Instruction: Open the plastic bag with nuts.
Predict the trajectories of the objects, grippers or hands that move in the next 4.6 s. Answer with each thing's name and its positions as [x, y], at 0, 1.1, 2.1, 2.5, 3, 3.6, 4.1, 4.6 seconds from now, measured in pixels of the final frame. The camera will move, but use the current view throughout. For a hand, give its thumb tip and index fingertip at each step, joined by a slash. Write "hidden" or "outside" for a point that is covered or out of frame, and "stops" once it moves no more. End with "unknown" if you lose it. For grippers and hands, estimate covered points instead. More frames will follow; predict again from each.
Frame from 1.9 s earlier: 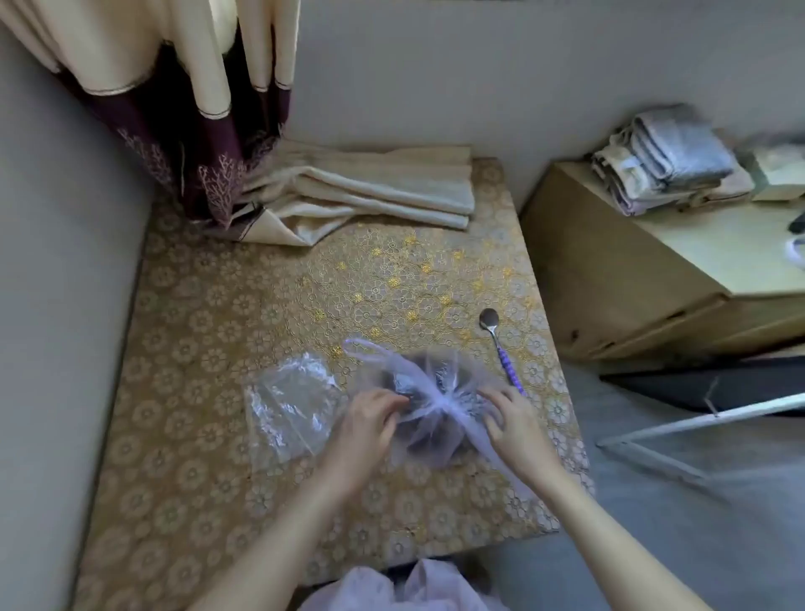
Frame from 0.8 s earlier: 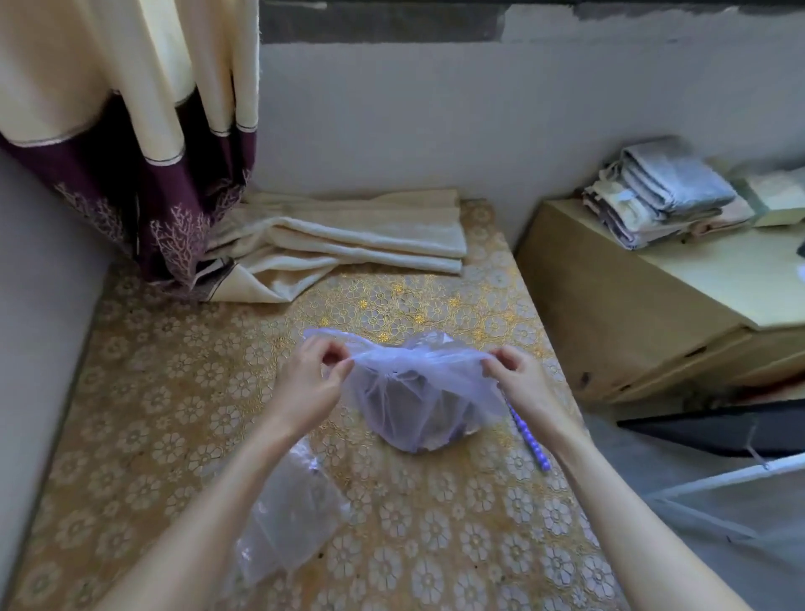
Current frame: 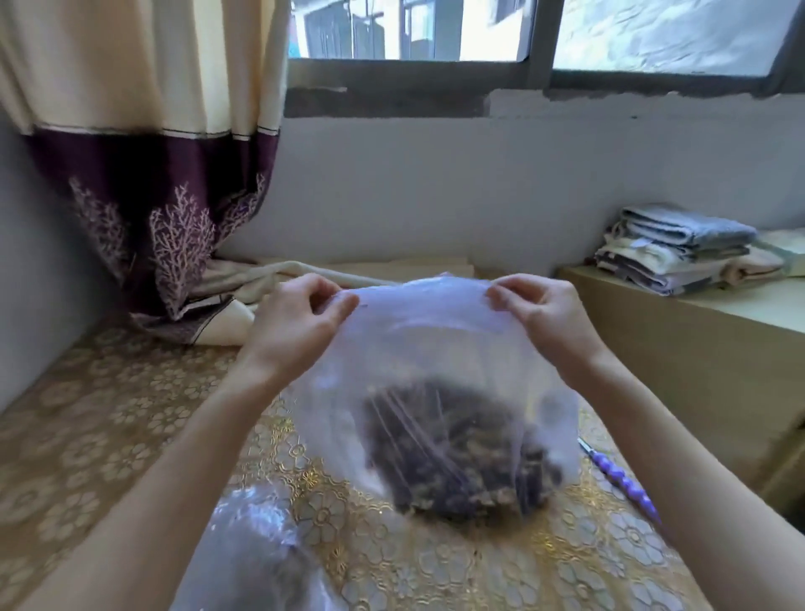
large translucent plastic bag of nuts: [440, 409] [450, 482] [441, 500] [459, 502] [428, 492] [435, 495] [441, 488] [438, 505]
left hand: [355, 291]/[347, 299] [266, 297]/[277, 330] [235, 417]/[246, 397] [404, 390]/[438, 370] [334, 526]/[336, 396] [319, 417]/[326, 436] [303, 404]/[309, 402] [362, 530]/[364, 467]
right hand: [486, 290]/[479, 295] [582, 187]/[622, 167] [572, 380]/[568, 420] [484, 396]/[462, 344] [523, 481]/[519, 377] [538, 397]/[552, 434] [538, 382]/[532, 400] [520, 478]/[511, 426]

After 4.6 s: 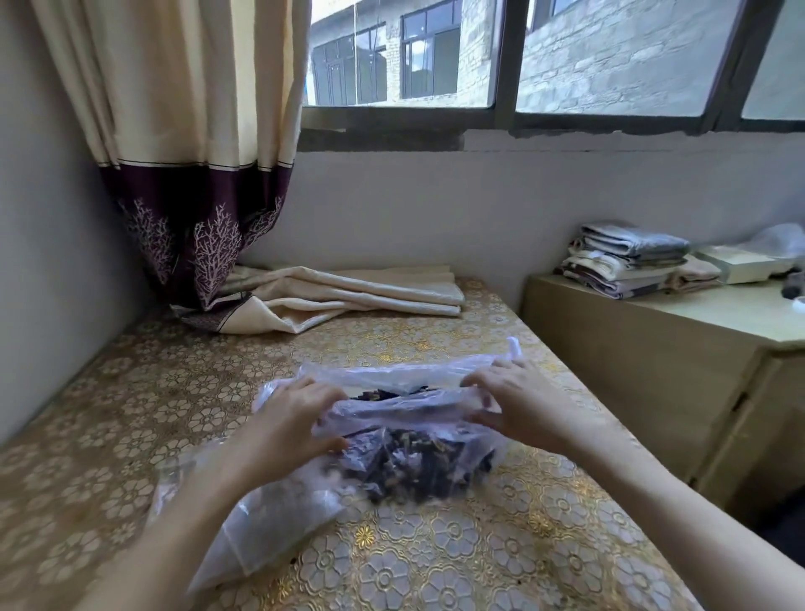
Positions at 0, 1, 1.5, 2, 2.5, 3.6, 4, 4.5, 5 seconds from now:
left hand: [350, 443]/[353, 404] [346, 414]/[308, 432] [271, 421]/[271, 410] [285, 403]/[287, 404] [344, 432]/[354, 415] [329, 354]/[336, 357] [335, 404]/[324, 366] [311, 412]/[324, 389] [351, 398]/[377, 382]
right hand: [464, 413]/[461, 380] [466, 413]/[479, 452] [509, 414]/[502, 410] [520, 405]/[525, 410] [477, 391]/[454, 363] [475, 358]/[478, 348] [485, 396]/[498, 389] [506, 402]/[496, 403] [460, 390]/[443, 379]

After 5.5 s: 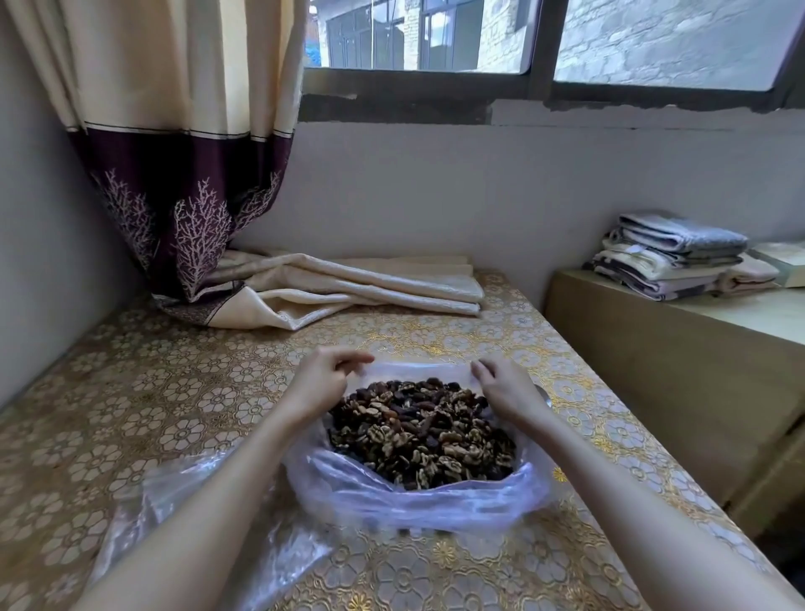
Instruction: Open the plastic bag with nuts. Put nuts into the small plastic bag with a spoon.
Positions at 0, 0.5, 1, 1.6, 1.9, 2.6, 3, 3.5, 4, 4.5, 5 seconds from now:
small clear plastic bag: [245, 535] [245, 535] [245, 535] [245, 535] [245, 535] [193, 587] [171, 577] [97, 522] outside outside [158, 582]
stack of small clear plastic bags: [170, 510] [170, 510] [170, 510] [170, 510] [170, 510] [215, 566] [195, 598] outside stops
left hand: [350, 365]/[376, 353] [348, 513]/[352, 465] [298, 514]/[318, 514] [320, 480]/[327, 474] [316, 473]/[311, 483] [212, 502]/[168, 456] [203, 497]/[183, 440] [74, 467]/[98, 435] [225, 537]/[265, 499] [273, 559]/[271, 521] [248, 538]/[258, 514]
right hand: [473, 362]/[476, 386] [456, 509]/[457, 479] [493, 520]/[475, 520] [482, 505]/[481, 484] [529, 550]/[519, 544] [299, 516]/[312, 506] [274, 526]/[290, 479] [273, 508]/[278, 515] [290, 499]/[276, 506] [264, 510]/[275, 538] [239, 524]/[246, 554]

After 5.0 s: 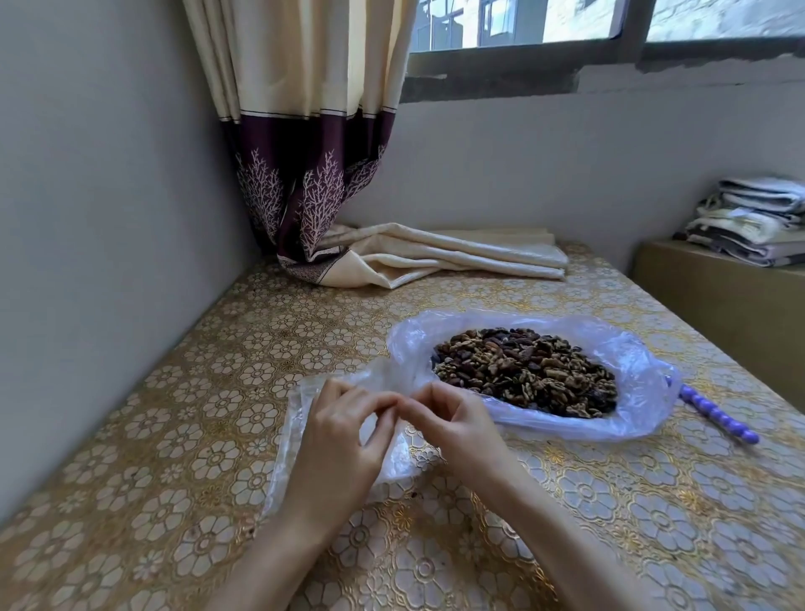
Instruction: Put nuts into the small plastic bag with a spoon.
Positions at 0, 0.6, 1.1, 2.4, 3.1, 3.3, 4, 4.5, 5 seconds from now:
small clear plastic bag: [387, 380] [393, 378] [375, 341] [363, 347] [385, 393] [411, 397] [433, 373] [430, 388] [420, 379]
metal spoon with purple handle: [702, 404] [702, 404] [702, 404] [702, 404] [702, 404] [702, 404] [702, 404] [687, 393] [651, 317]
left hand: [399, 412]/[406, 395] [371, 383]/[375, 391] [403, 400]/[397, 409] [424, 415]/[421, 389] [443, 411]/[404, 290] [445, 462]/[439, 316] [473, 394]/[436, 334] [475, 405]/[422, 349] [457, 399]/[411, 341]
right hand: [392, 400]/[402, 420] [417, 401]/[430, 425] [436, 366]/[427, 416] [413, 409]/[379, 395] [434, 408]/[414, 370] [441, 430]/[423, 394] [569, 352]/[563, 337] [682, 388]/[703, 398] [657, 328]/[663, 337]

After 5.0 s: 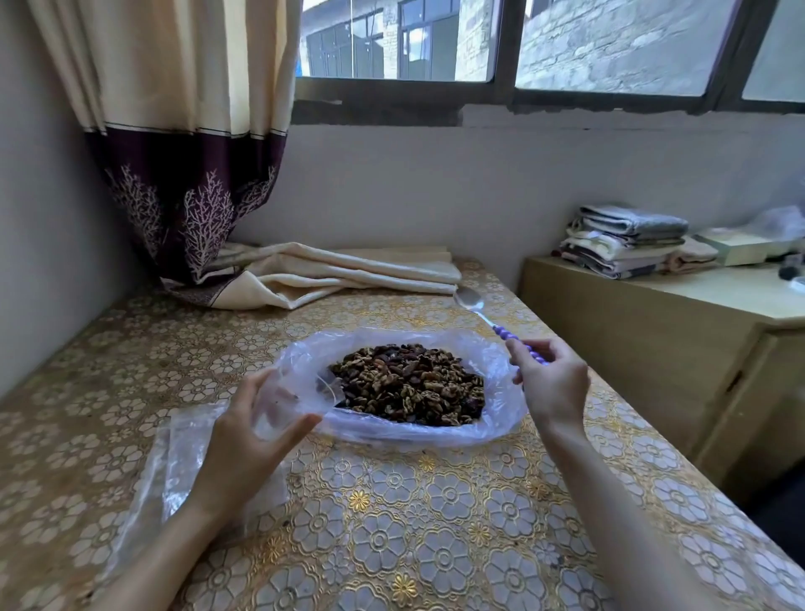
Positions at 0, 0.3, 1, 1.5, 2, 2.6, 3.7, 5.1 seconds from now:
small clear plastic bag: [294, 403] [296, 405] [299, 409] [300, 409] [300, 406] [289, 400] [254, 409] [270, 409]
metal spoon with purple handle: [501, 330] [483, 342] [469, 357] [456, 363] [455, 360] [402, 346] [455, 336] [454, 351]
left hand: [318, 422]/[286, 366] [324, 424]/[295, 366] [327, 431]/[296, 369] [326, 429]/[297, 369] [327, 428]/[297, 369] [318, 419]/[295, 368] [293, 403]/[270, 359] [303, 405]/[279, 362]
right hand: [509, 339]/[514, 346] [509, 336]/[502, 345] [486, 349]/[472, 354] [474, 352]/[459, 364] [480, 348]/[463, 361] [446, 327]/[426, 345] [486, 321]/[470, 330] [491, 336]/[471, 356]

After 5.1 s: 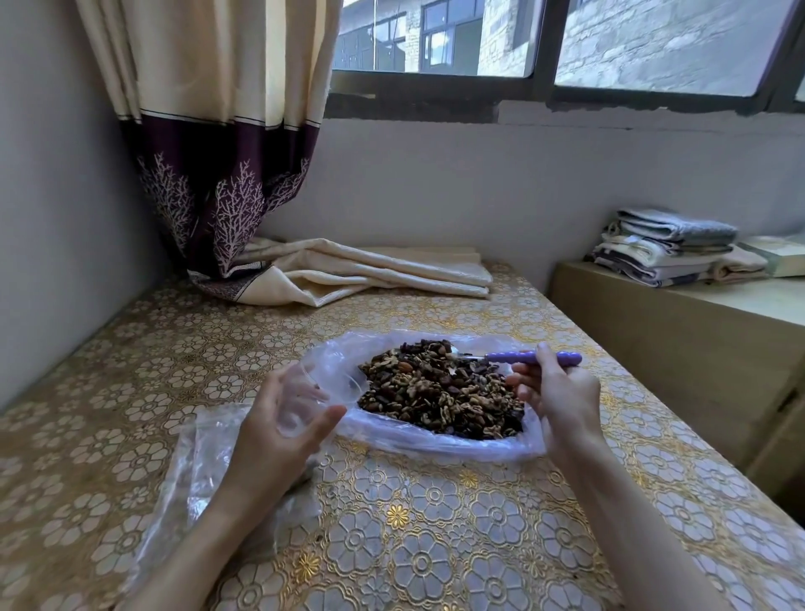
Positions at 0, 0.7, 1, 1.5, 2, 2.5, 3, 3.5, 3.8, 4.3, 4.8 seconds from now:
small clear plastic bag: [306, 413] [295, 425] stops
metal spoon with purple handle: [502, 358] [367, 378] [433, 338] [516, 355] [502, 367] [517, 362] [467, 345] [366, 369] [448, 333] [507, 362] [492, 371]
right hand: [539, 342]/[518, 363] [394, 367]/[376, 368] [474, 330]/[451, 329] [537, 335]/[523, 360] [520, 350]/[499, 374] [543, 344]/[522, 367] [509, 323]/[485, 347] [397, 363]/[379, 361] [486, 324]/[465, 326] [531, 336]/[510, 364] [514, 352]/[495, 375]

